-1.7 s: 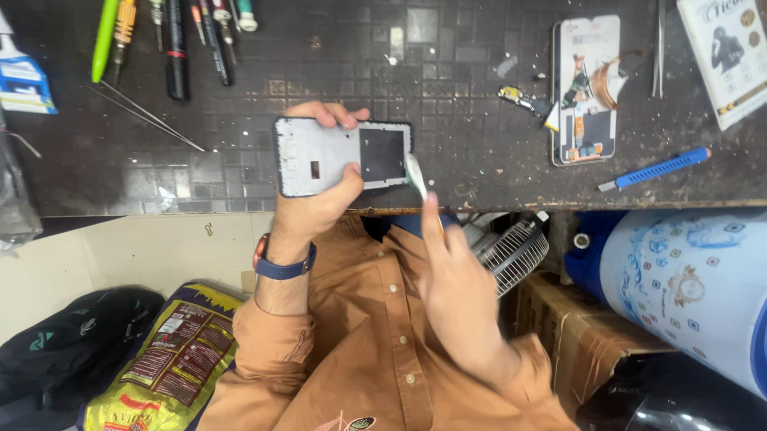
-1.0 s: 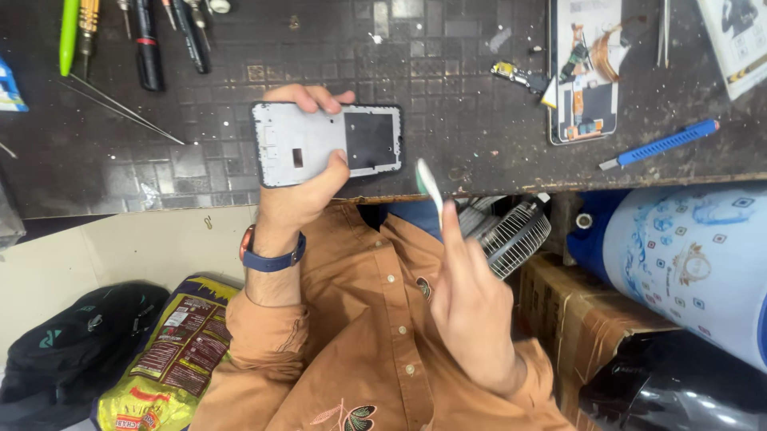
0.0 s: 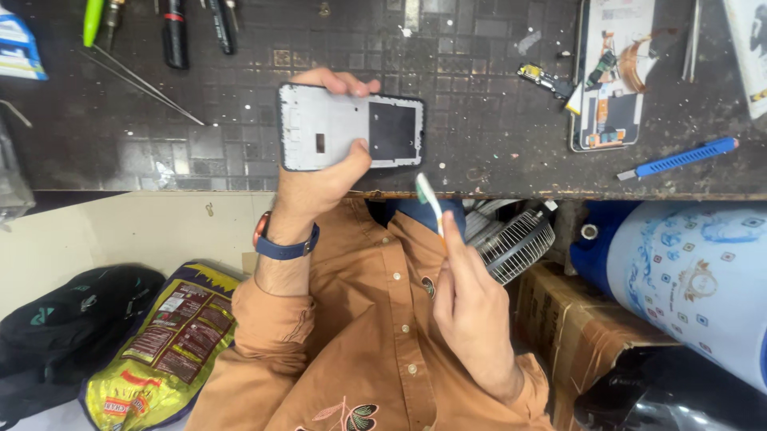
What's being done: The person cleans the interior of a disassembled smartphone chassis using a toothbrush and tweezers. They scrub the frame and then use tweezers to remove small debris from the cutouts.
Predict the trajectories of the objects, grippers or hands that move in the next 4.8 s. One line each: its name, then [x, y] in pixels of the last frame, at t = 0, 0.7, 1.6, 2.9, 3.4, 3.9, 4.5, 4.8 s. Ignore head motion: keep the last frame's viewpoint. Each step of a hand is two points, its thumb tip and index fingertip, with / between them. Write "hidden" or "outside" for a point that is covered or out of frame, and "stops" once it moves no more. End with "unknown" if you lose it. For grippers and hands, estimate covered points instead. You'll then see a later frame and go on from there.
grey and black phone chassis: [352, 128] [333, 138] [338, 145] [346, 177] [339, 171] [363, 184] stops
orange and white toothbrush: [441, 227] [420, 201] [433, 207] [412, 139] [435, 160] [404, 84] [384, 81] [378, 89]
left hand: [362, 142]/[342, 92] [314, 102]/[349, 87] [326, 108]/[355, 95] [335, 133]/[373, 126] [328, 126]/[376, 98] [362, 148]/[374, 143] [373, 157]/[366, 157] [373, 153]/[371, 149]
right hand: [448, 270]/[452, 213] [433, 236]/[428, 187] [429, 234]/[438, 190] [436, 179]/[415, 120] [453, 201]/[442, 142] [394, 119]/[404, 103] [403, 117]/[419, 128] [388, 117]/[395, 110]

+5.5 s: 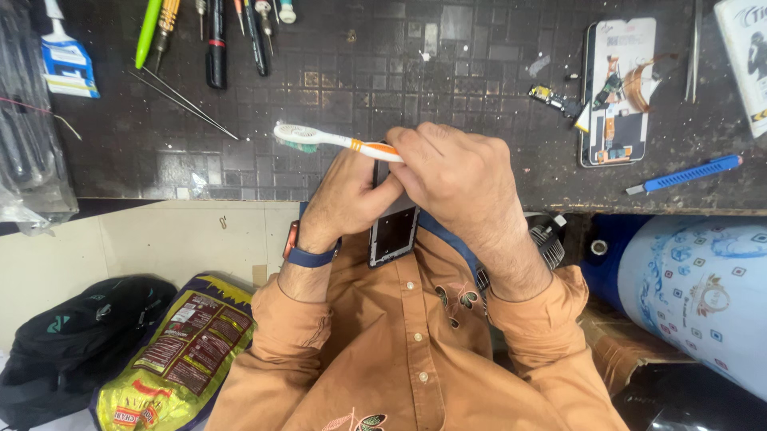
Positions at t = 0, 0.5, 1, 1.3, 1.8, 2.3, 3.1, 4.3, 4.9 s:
grey and black phone chassis: [394, 213] [395, 216] [397, 224] [401, 222] [397, 221] [392, 221] [384, 191] [376, 166] [371, 162]
orange and white toothbrush: [357, 145] [353, 134] [348, 153] [350, 147] [348, 144] [378, 139] [474, 97] [459, 178] [472, 96]
left hand: [404, 175]/[400, 159] [404, 174]/[404, 150] [405, 182]/[401, 165] [409, 180]/[406, 156] [403, 183]/[405, 169] [397, 187]/[411, 174] [416, 219]/[401, 101] [426, 191]/[417, 124] [419, 191]/[409, 118]
right hand: [393, 158]/[397, 136] [396, 159]/[403, 143] [409, 176]/[416, 173] [408, 168]/[419, 167] [400, 162]/[414, 159] [398, 156]/[400, 143] [451, 124]/[441, 148] [459, 222]/[463, 163] [488, 135]/[506, 87]

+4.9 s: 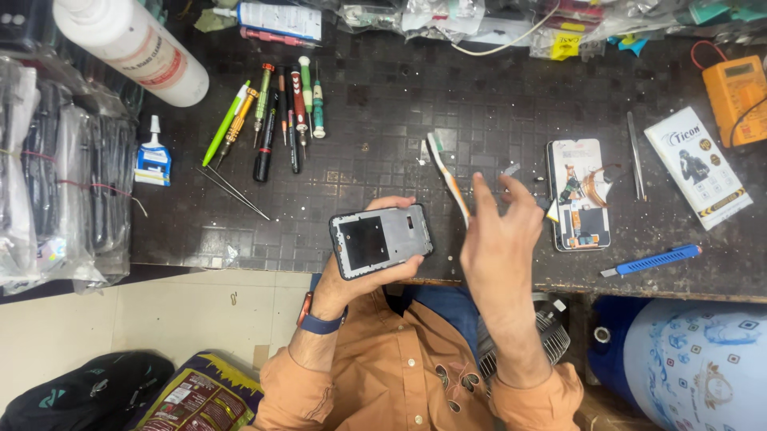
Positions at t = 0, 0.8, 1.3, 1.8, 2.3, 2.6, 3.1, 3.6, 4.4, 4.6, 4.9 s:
orange and white toothbrush: [453, 188] [452, 179] [452, 179] [452, 179] [452, 179] [452, 179] [452, 179] [457, 189] [446, 243] [452, 276] [445, 240]
right hand: [474, 218]/[482, 183] [630, 314]/[654, 319] [644, 408]/[653, 407] [631, 401]/[635, 408] [669, 425]/outside [623, 339]/[630, 338] [631, 335]/[644, 318] [463, 216]/[478, 195] [450, 276]/[448, 233] [458, 314]/[453, 270] [453, 273]/[447, 234]

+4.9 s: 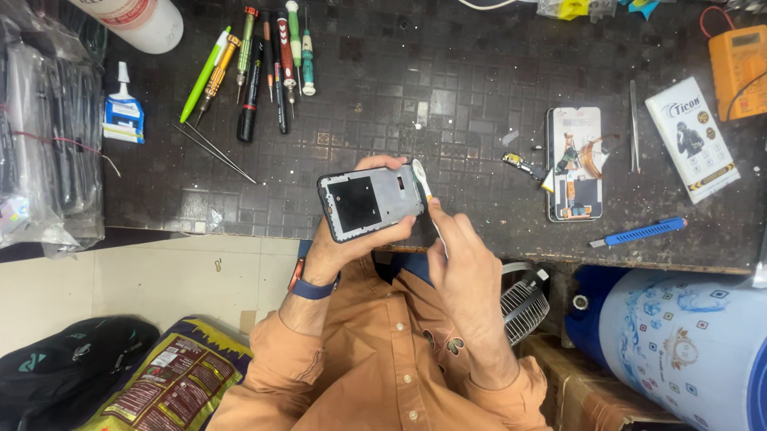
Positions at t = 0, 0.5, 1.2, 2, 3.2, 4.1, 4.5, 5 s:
grey and black phone chassis: [372, 201] [363, 187] [361, 227] [313, 224] [368, 177] stops
orange and white toothbrush: [433, 208] [480, 175] [459, 113] stops
metal tweezers: [217, 153] [217, 153] [217, 153] [331, 178] [515, 215] [450, 176] [458, 171] [449, 175]
left hand: [412, 223]/[402, 169] [391, 205]/[398, 164] [384, 249]/[400, 220] [340, 241]/[358, 206] [401, 193]/[392, 182] [401, 191]/[387, 175] stops
right hand: [439, 242]/[434, 202] [479, 208]/[490, 173] [309, 167]/[279, 155] [381, 234]/[372, 195] [492, 214]/[499, 212] [448, 182]/[448, 177] [443, 182]/[446, 176] [439, 182]/[440, 179]

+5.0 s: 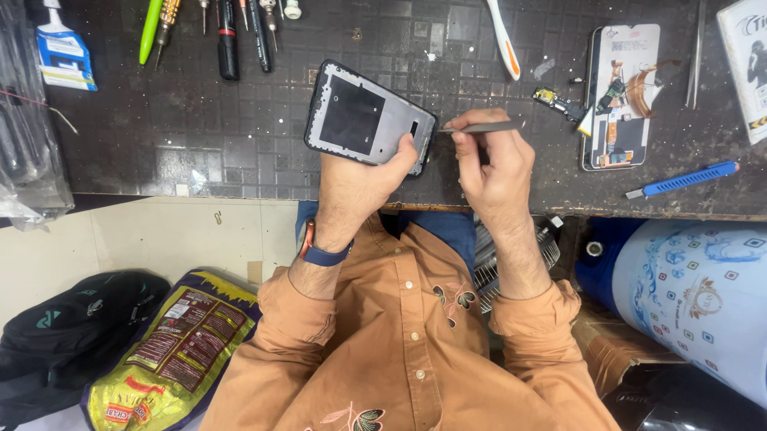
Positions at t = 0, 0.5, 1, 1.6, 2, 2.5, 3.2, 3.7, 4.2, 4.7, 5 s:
grey and black phone chassis: [370, 117] [363, 109] [361, 105] [358, 102] [358, 100] [356, 100] [360, 102] stops
metal tweezers: [479, 128] [478, 134] [484, 123] [474, 126] [478, 108] [476, 110] [479, 109] [478, 96] [491, 104] [448, 98] [435, 106]
left hand: [410, 141]/[396, 123] [401, 136]/[393, 130] [401, 129]/[391, 127] [398, 129]/[388, 118] [398, 129]/[388, 117] [397, 128]/[385, 116] [401, 129]/[385, 115] [401, 126]/[389, 114] [401, 128]/[389, 116] [400, 132]/[386, 113] [402, 133]/[384, 107]
right hand: [459, 130]/[461, 125] [454, 126]/[458, 122] [456, 124]/[459, 121] [451, 125]/[451, 122] [450, 114]/[452, 110] [449, 121]/[447, 119] [446, 116]/[449, 114] [446, 121]/[447, 117] [451, 120]/[454, 118] [446, 129]/[454, 121] [438, 124]/[447, 122]

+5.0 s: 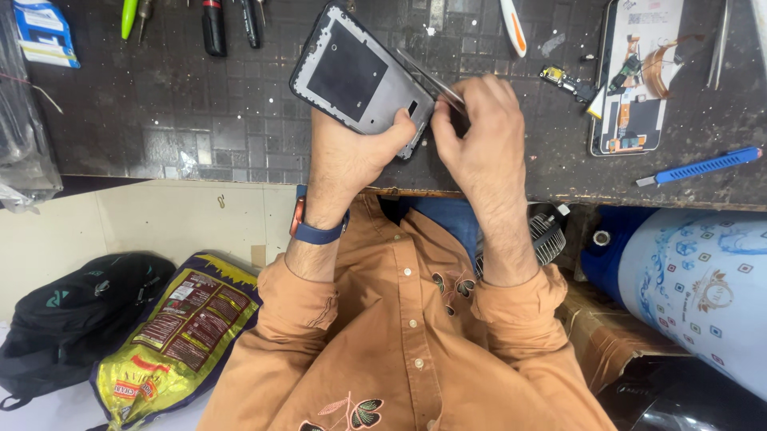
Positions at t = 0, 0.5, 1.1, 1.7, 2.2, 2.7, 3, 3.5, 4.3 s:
metal tweezers: [440, 85] [436, 81] [427, 74] [512, 71] [445, 84] [441, 87] [496, 75] [766, 160] outside
right hand: [443, 105]/[453, 102] [444, 105]/[458, 104] [443, 104]/[457, 100] [493, 82]/[494, 92] [441, 103]/[454, 101] [443, 104]/[460, 103] [494, 107]/[492, 112] [757, 155]/[760, 141] outside

